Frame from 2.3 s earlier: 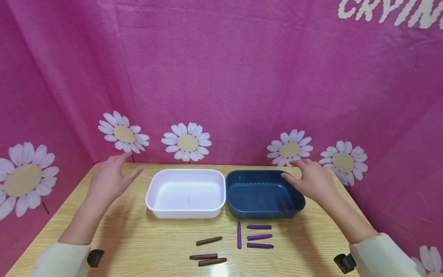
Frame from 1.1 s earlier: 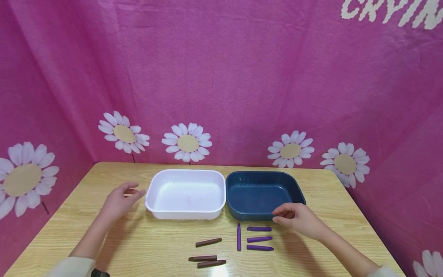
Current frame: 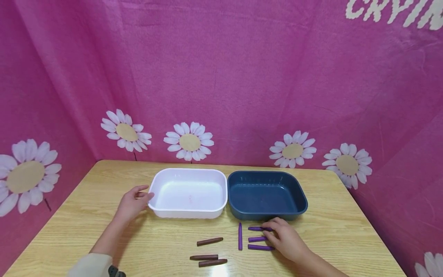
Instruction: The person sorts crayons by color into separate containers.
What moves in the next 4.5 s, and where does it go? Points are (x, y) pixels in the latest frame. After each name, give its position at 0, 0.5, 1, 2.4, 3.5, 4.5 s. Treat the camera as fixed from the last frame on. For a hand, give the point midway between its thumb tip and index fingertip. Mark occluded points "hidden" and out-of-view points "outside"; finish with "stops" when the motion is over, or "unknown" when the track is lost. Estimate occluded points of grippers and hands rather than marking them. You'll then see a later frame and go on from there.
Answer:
purple crayon: (260, 229) (260, 229) (261, 230) (244, 222) (220, 205) (199, 200)
right hand: (263, 227) (262, 225) (263, 228) (247, 218) (224, 204) (204, 199)

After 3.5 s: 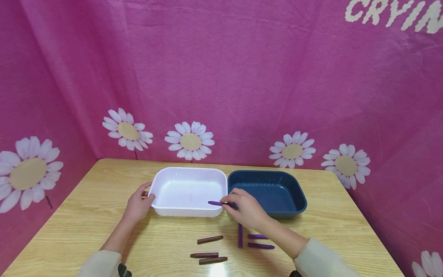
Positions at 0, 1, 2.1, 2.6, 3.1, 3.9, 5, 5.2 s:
purple crayon: (221, 204) (200, 199) (195, 200) (196, 207) stops
right hand: (224, 203) (205, 197) (199, 198) (200, 197) (202, 192) (215, 189) (240, 206) (245, 211)

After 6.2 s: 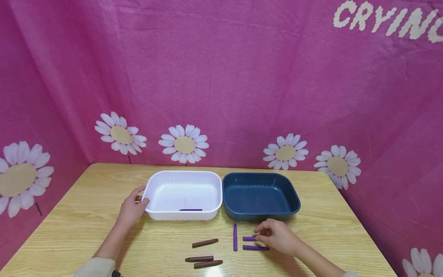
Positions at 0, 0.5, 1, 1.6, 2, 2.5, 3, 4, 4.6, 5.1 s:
purple crayon: (254, 239) (254, 238) (254, 239) (255, 234) (253, 229) (249, 221) (242, 216) (227, 206) (216, 204) (207, 203)
right hand: (256, 231) (257, 234) (256, 235) (257, 231) (255, 226) (252, 219) (244, 214) (231, 205) (220, 203) (212, 201)

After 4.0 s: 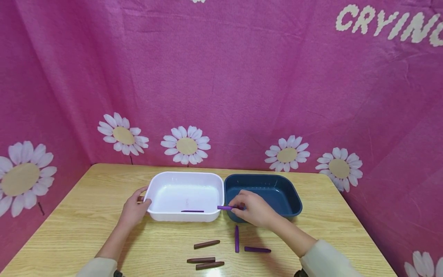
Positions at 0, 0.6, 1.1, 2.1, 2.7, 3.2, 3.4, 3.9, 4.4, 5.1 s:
purple crayon: (230, 208) (218, 206) (209, 204) (198, 204) stops
right hand: (233, 206) (222, 204) (214, 203) (204, 203) (201, 203) (200, 203) (202, 200) (204, 197) (215, 197) (228, 211)

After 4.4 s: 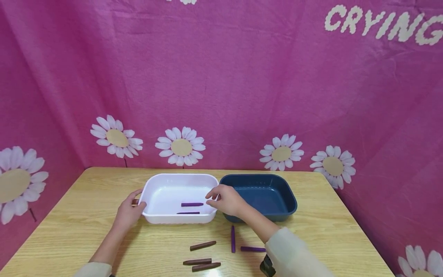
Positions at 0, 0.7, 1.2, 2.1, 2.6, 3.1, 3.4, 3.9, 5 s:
purple crayon: (253, 249) (253, 249) (253, 249) (253, 248) (251, 245) (240, 228) (231, 221) (215, 209) (193, 204)
right hand: (210, 198) (224, 212) (236, 220) (253, 245) (252, 241) (242, 227) (233, 219) (218, 208) (198, 203)

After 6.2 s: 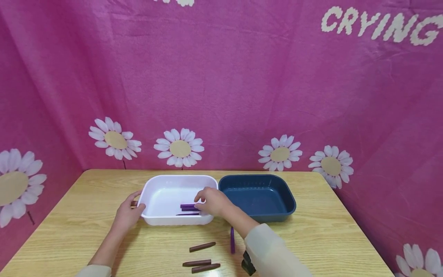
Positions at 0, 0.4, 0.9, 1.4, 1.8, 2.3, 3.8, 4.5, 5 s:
purple crayon: (233, 240) (233, 240) (233, 240) (233, 240) (233, 240) (233, 240) (232, 236) (231, 234) (228, 229)
right hand: (199, 202) (203, 202) (209, 206) (215, 214) (221, 221) (233, 231) (234, 234) (233, 231) (229, 226)

